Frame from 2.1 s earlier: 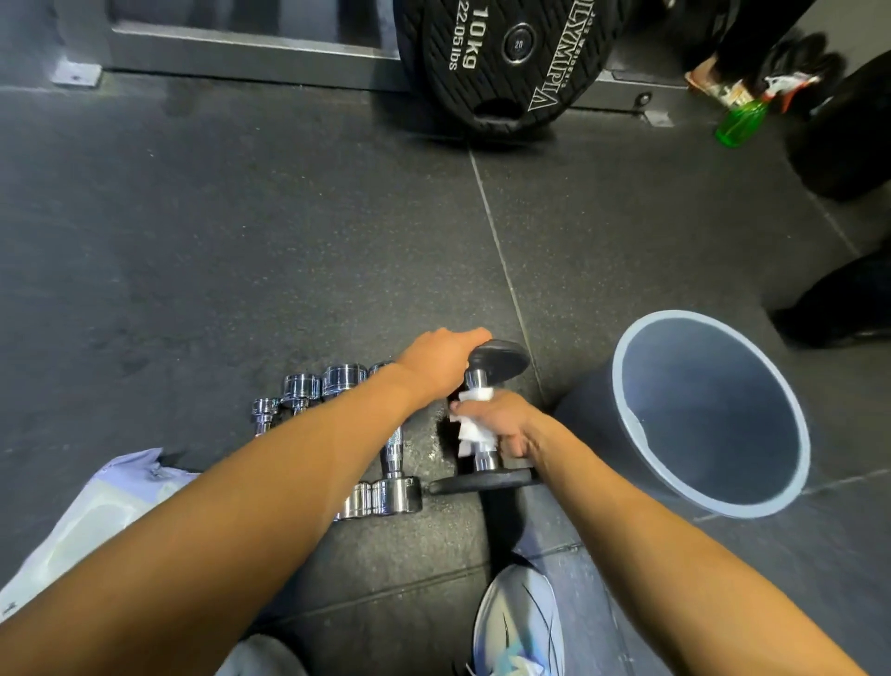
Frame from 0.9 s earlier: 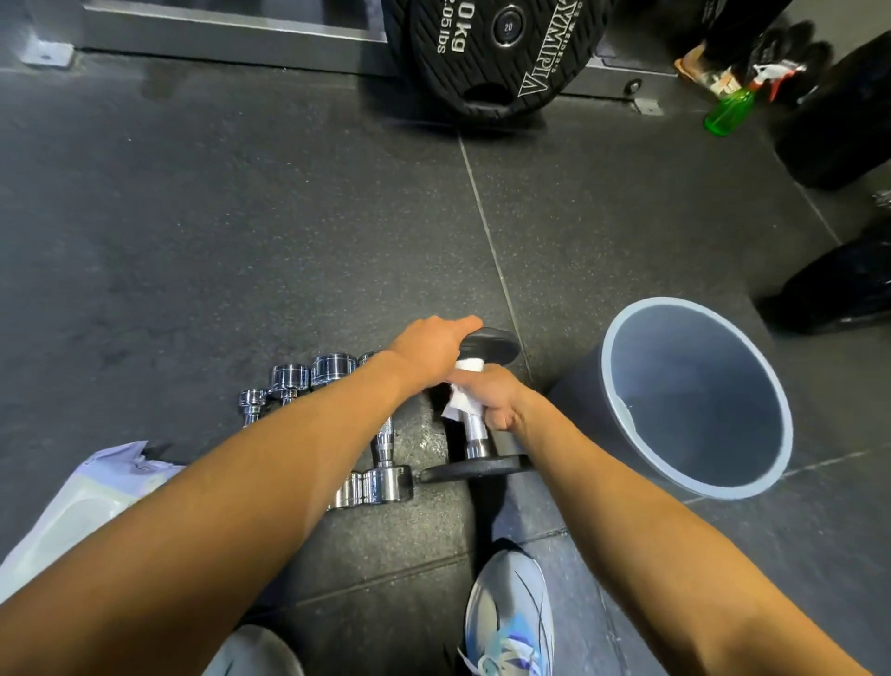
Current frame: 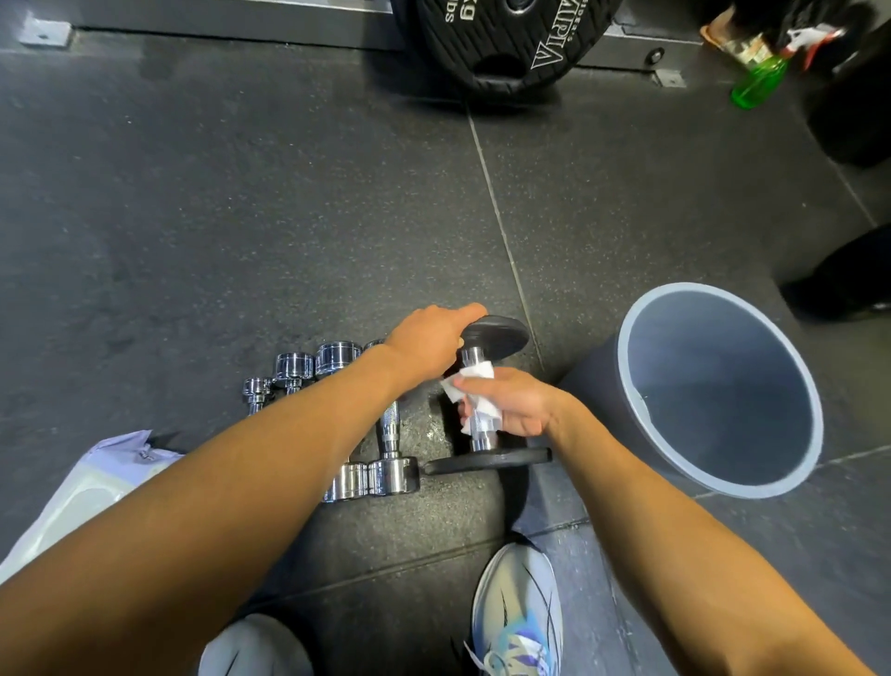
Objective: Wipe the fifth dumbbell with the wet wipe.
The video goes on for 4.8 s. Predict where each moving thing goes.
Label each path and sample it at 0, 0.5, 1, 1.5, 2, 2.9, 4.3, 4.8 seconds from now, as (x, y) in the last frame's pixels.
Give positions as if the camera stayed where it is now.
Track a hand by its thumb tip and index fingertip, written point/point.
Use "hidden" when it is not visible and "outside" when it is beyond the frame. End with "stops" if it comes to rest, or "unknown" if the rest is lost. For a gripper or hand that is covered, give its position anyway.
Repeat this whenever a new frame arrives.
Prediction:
black plate dumbbell with chrome handle: (480, 397) (476, 395) (482, 371) hidden hidden hidden hidden (96, 184)
white wet wipe: (475, 397) (473, 421) (478, 377) hidden hidden outside hidden (152, 196)
left hand: (456, 337)/(478, 317) (451, 336)/(473, 316) (440, 320)/(418, 286) unknown
right hand: (448, 385)/(450, 393) (449, 428)/(467, 428) (456, 369)/(462, 372) unknown

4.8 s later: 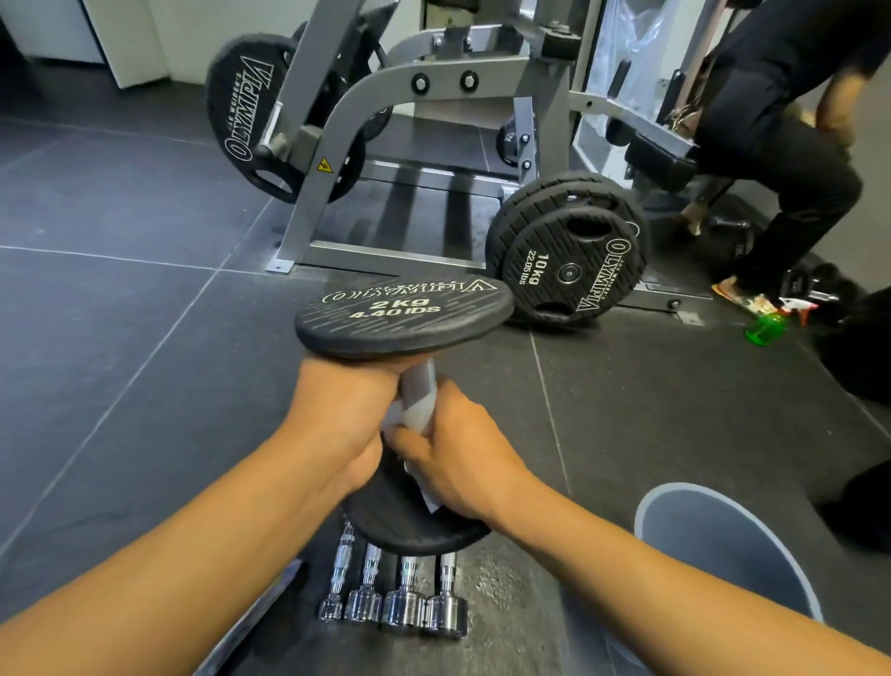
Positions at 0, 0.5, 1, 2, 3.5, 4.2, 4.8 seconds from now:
black plate dumbbell with chrome handle: (414, 411) (430, 438) (499, 369) (541, 372) (505, 344) (490, 347) (503, 356)
white wet wipe: (416, 411) (428, 433) (504, 362) (545, 365) (491, 377) (486, 376) (496, 372)
left hand: (432, 347)/(406, 307) (428, 383)/(437, 395) (402, 386)/(421, 421) (356, 348)/(384, 388) (395, 310)/(469, 367) (378, 327)/(475, 384) (384, 334)/(455, 376)
right hand: (386, 430)/(409, 406) (382, 371)/(374, 363) (476, 304)/(498, 309) (534, 302)/(561, 324) (459, 345)/(443, 357) (449, 369)/(448, 372) (509, 342)/(501, 329)

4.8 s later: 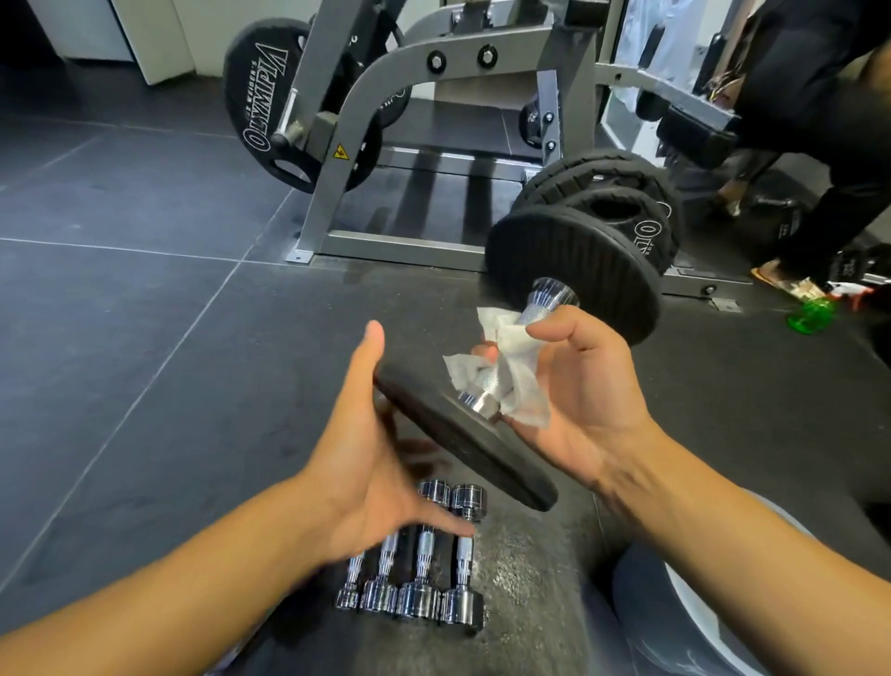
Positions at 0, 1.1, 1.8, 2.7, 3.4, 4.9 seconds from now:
black plate dumbbell with chrome handle: (515, 348) (529, 365) (529, 369) (526, 323) (513, 340) (500, 347)
white wet wipe: (508, 365) (541, 352) (530, 358) (503, 346) (495, 357) (475, 367)
left hand: (388, 324)/(465, 369) (395, 351)/(391, 296) (457, 363)/(425, 320) (388, 308)/(520, 364) (479, 358)/(432, 320) (521, 479)/(449, 380)
right hand: (521, 333)/(514, 319) (538, 328)/(544, 321) (521, 313)/(517, 305) (472, 342)/(472, 328) (514, 330)/(470, 316) (499, 343)/(467, 320)

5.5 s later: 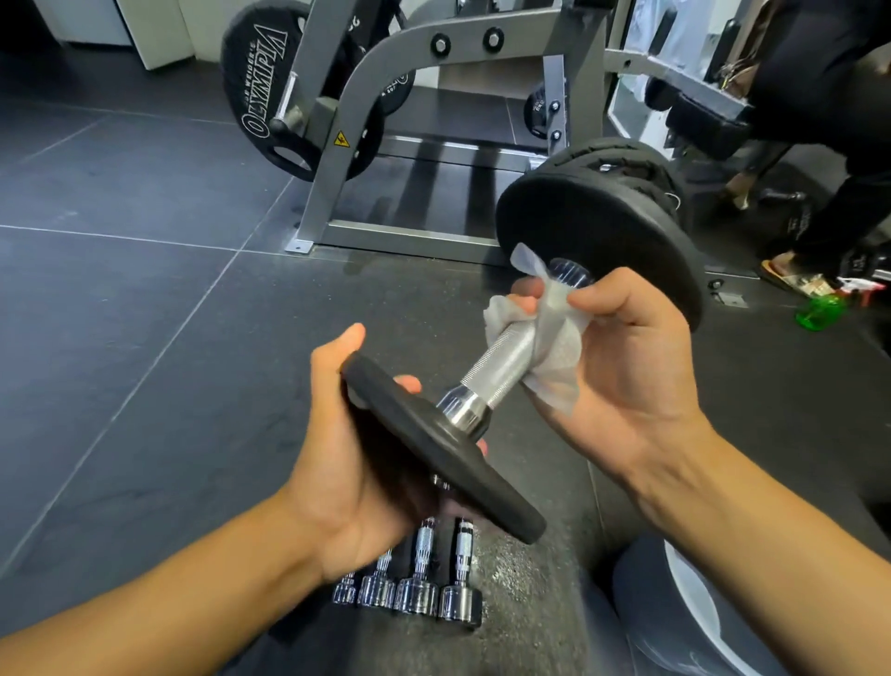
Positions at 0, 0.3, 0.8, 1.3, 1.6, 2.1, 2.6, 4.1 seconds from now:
black plate dumbbell with chrome handle: (515, 348) (518, 349) (515, 334) (509, 347) (505, 352) (508, 329) (521, 333) (535, 334)
white wet wipe: (546, 334) (512, 352) (512, 368) (535, 336) (509, 368) (482, 356) (512, 371) (539, 331)
left hand: (364, 318)/(426, 372) (548, 472)/(471, 371) (400, 307)/(458, 362) (485, 357)/(459, 317) (447, 387)/(396, 336) (485, 432)/(385, 329) (434, 346)/(438, 343) (530, 454)/(427, 336)
right hand: (572, 298)/(533, 266) (532, 332)/(499, 306) (532, 328)/(487, 327) (551, 310)/(558, 289) (520, 344)/(491, 308) (502, 368)/(454, 348) (521, 336)/(484, 330) (545, 311)/(551, 294)

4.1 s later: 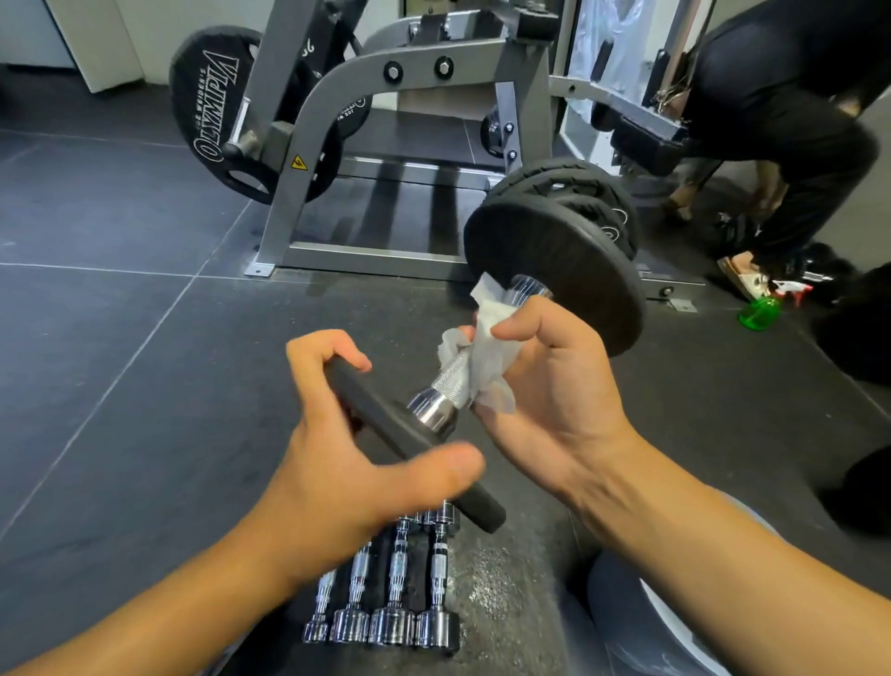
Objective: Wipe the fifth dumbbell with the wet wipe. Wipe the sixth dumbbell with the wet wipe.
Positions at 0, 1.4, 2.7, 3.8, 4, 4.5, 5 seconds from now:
black plate dumbbell with chrome handle: (480, 355) (471, 364) (515, 543) (507, 562) (505, 561) (505, 551) (506, 545)
white wet wipe: (486, 351) (472, 368) (512, 559) (501, 572) (495, 573) (495, 562) (499, 557)
left hand: (477, 475)/(375, 363) (515, 530)/(397, 398) (411, 560)/(401, 558) (336, 563)/(321, 567) (335, 569)/(322, 573) (335, 572)/(330, 576) (340, 557)/(329, 564)
right hand: (489, 332)/(496, 315) (467, 338)/(475, 335) (501, 559)/(498, 550) (498, 566)/(502, 549) (497, 561)/(507, 545) (494, 556)/(498, 545) (490, 543)/(503, 540)

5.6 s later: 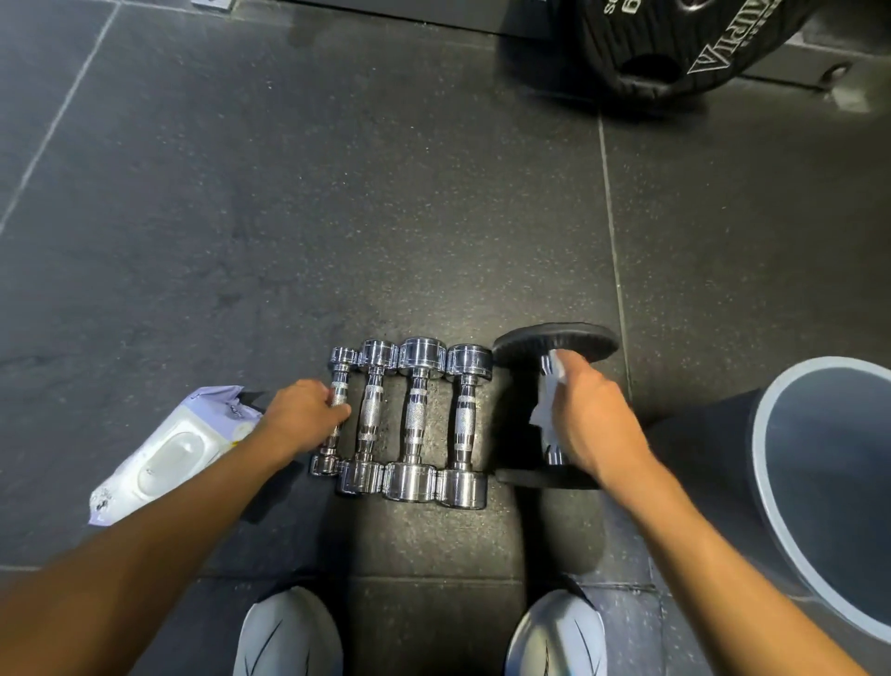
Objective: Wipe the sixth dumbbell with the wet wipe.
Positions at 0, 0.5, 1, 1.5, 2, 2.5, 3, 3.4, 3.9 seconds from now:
white wet wipe: (548, 397) (451, 349) (451, 377) (449, 372) (446, 393) (427, 493) (448, 389) (452, 399) (463, 423)
left hand: (345, 406)/(325, 420) (393, 409)/(381, 394) (426, 433)/(422, 404) (423, 437)/(424, 402) (416, 441)/(424, 402) (413, 439)/(426, 403) (418, 439)/(423, 396) stops
right hand: (552, 396)/(550, 374) (479, 382)/(453, 347) (481, 406)/(456, 387) (483, 401)/(464, 381) (463, 414)/(454, 408) (448, 496)/(426, 488) (473, 412)/(452, 390) (461, 420)/(454, 414) (458, 427)/(455, 422)

